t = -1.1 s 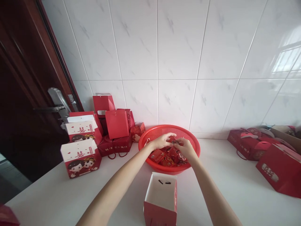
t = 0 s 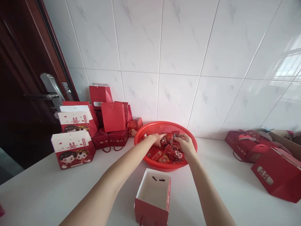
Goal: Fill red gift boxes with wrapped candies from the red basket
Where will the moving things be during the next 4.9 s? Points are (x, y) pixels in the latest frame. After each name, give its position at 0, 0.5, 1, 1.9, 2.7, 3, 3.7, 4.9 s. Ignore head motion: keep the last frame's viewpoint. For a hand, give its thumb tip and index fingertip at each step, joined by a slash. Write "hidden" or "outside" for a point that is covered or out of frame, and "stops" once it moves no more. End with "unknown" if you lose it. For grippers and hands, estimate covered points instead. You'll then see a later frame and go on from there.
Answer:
red and white wrapped candy: hidden hidden (152, 144) (152, 144) (152, 144) (153, 145) (160, 136) (156, 140)
right hand: (174, 138)/(177, 136) (175, 136)/(177, 134) (175, 135)/(178, 135) (170, 137)/(171, 138) (173, 134)/(176, 137) stops

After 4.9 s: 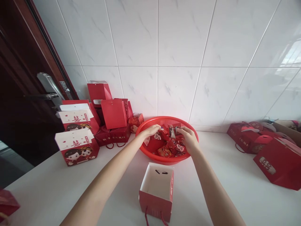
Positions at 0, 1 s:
left hand: (161, 128)/(162, 131) (164, 160)/(173, 154)

